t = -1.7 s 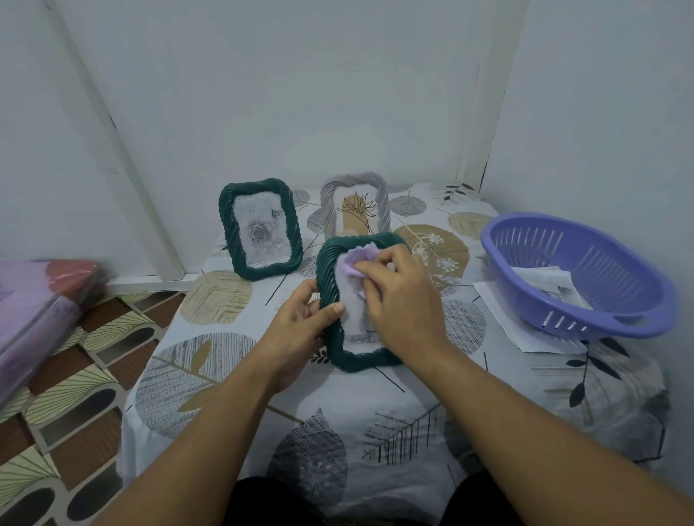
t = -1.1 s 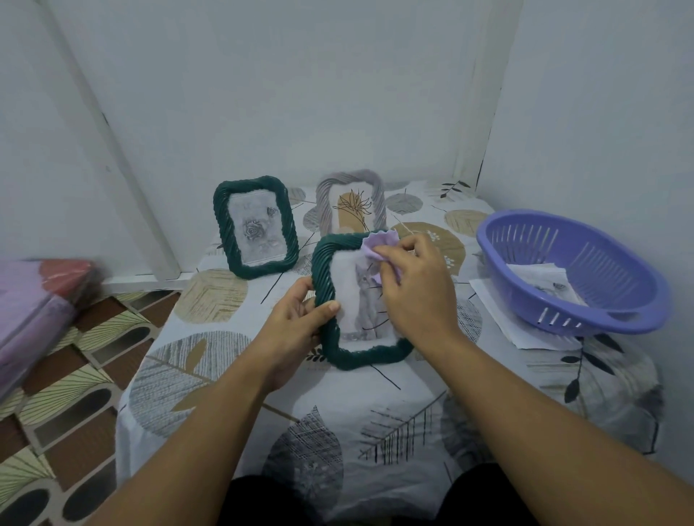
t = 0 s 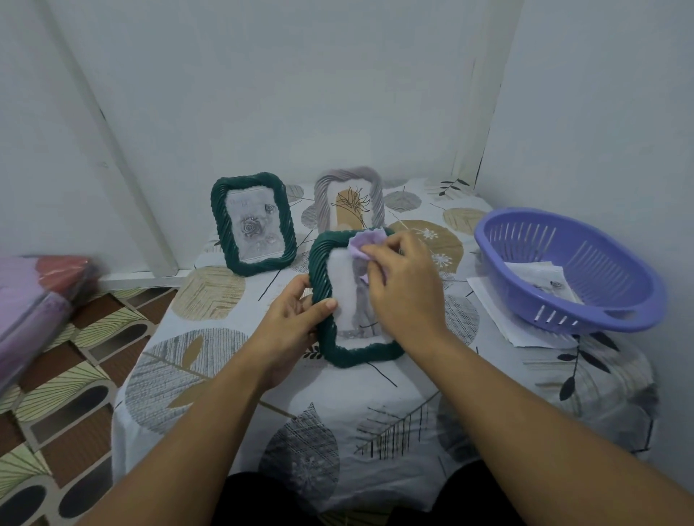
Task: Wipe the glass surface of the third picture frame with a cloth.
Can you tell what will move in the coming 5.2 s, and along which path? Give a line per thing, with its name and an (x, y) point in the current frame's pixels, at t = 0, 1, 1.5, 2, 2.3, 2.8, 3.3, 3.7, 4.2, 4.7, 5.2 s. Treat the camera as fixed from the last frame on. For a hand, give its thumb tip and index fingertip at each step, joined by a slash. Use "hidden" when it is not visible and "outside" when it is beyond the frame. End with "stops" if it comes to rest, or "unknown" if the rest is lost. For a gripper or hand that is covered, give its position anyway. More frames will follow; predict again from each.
lilac cleaning cloth: (367, 242) (373, 273) (379, 270) (366, 283) (376, 277) (378, 289) (390, 281) (408, 279) (380, 304) (391, 291) (371, 310)
right hand: (369, 259)/(363, 250) (381, 291)/(372, 280) (387, 285)/(378, 274) (379, 300)/(369, 290) (389, 294)/(379, 286) (390, 306)/(382, 301) (398, 304)/(389, 292) (413, 297)/(403, 283) (392, 325)/(378, 313) (400, 314)/(392, 301) (385, 325)/(372, 315)

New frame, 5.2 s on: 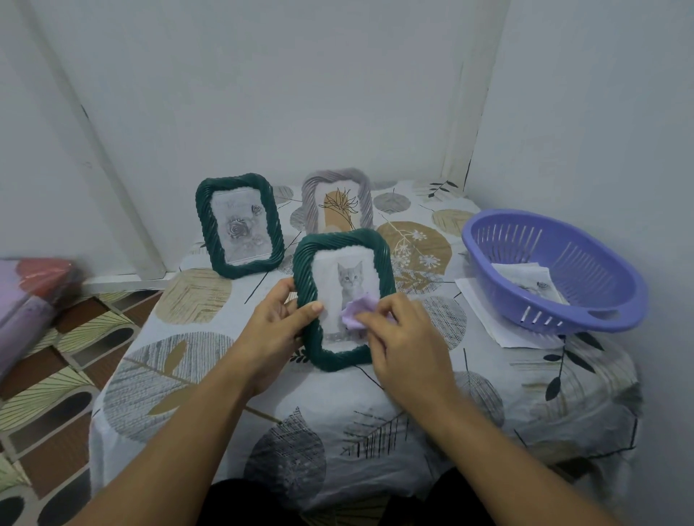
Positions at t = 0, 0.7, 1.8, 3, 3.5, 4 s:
lilac cleaning cloth: (357, 312) (372, 300) (370, 315) (362, 317) (345, 325) (339, 332)
right hand: (371, 327)/(358, 317) (385, 319)/(372, 308) (380, 335)/(372, 326) (372, 336)/(364, 324) (355, 344)/(346, 334) (352, 349)/(341, 342)

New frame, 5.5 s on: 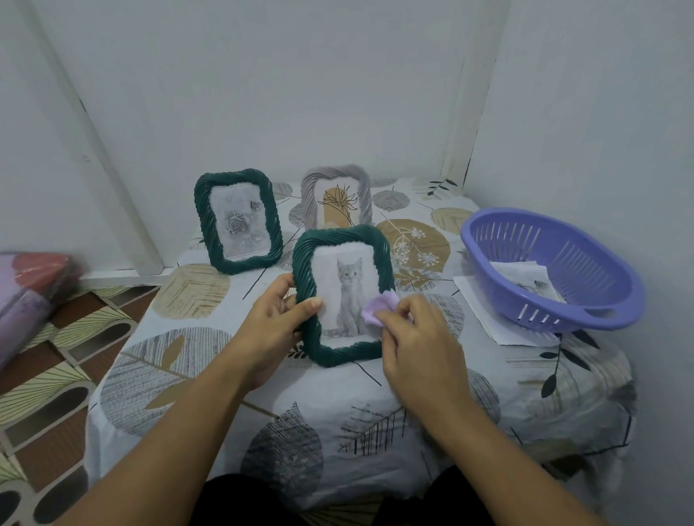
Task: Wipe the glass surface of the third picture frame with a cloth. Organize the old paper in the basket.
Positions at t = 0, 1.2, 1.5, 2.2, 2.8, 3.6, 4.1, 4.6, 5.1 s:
green picture frame with cat picture: (344, 295) (341, 296) (343, 295) (336, 292) (335, 256) (436, 163) (426, 202) stops
lilac cleaning cloth: (380, 307) (370, 265) (373, 292) (403, 317) (424, 312) stops
left hand: (318, 301)/(319, 282) (317, 300)/(318, 282) (318, 301)/(319, 282) (307, 293)/(312, 281) (300, 253)/(312, 235) (411, 176)/(411, 167) (406, 211)/(407, 206) (413, 216)/(392, 213) (438, 204)/(428, 198)
right hand: (387, 329)/(380, 320) (378, 284)/(372, 276) (381, 312)/(373, 302) (409, 277)/(404, 280) (405, 200)/(344, 252) (467, 161)/(462, 160) (458, 208)/(459, 202) (457, 211)/(458, 207) (491, 209)/(487, 197)

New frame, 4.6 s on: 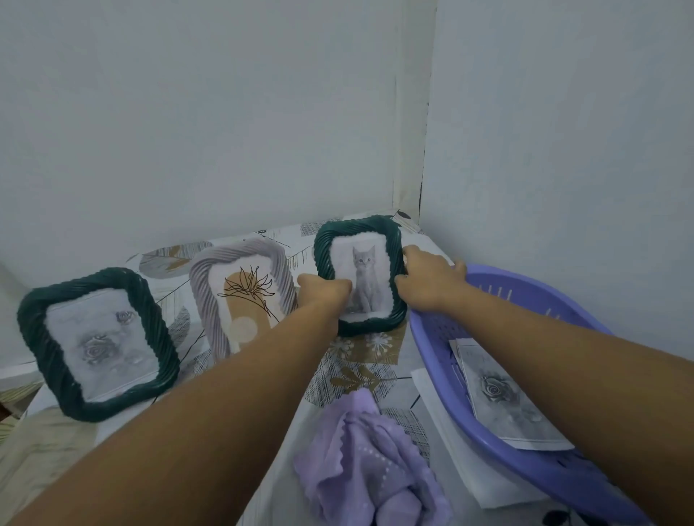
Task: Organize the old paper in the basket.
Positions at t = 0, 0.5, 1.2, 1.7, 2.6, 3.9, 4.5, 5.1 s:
purple plastic basket: (520, 390) (520, 390) (520, 390) (555, 388) (588, 380) (621, 433) stops
stack of white paper sheets with rose print: (464, 450) (464, 450) (464, 450) (473, 451) (491, 442) (470, 337) (492, 400) (498, 341)
left hand: (350, 291)/(326, 283) (371, 291)/(357, 282) (430, 448)/(429, 466) (469, 449)/(432, 447) (486, 448)/(446, 426) (455, 364)/(433, 339) (530, 306)/(510, 330) (461, 321)/(460, 319)
right hand: (405, 276)/(407, 268) (443, 286)/(437, 264) (604, 397)/(592, 354) (547, 502)/(558, 486) (573, 464)/(582, 467) (510, 343)/(490, 366) (497, 349)/(477, 330) (532, 337)/(525, 334)

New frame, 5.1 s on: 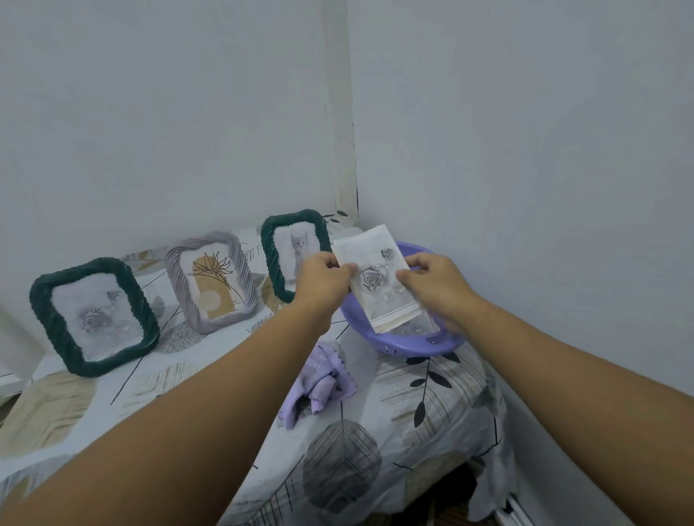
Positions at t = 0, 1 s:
stack of white paper sheets with rose print: (376, 278) (395, 307)
left hand: (351, 266)/(350, 264) (378, 289)/(368, 278)
right hand: (397, 273)/(394, 273) (421, 307)/(422, 303)

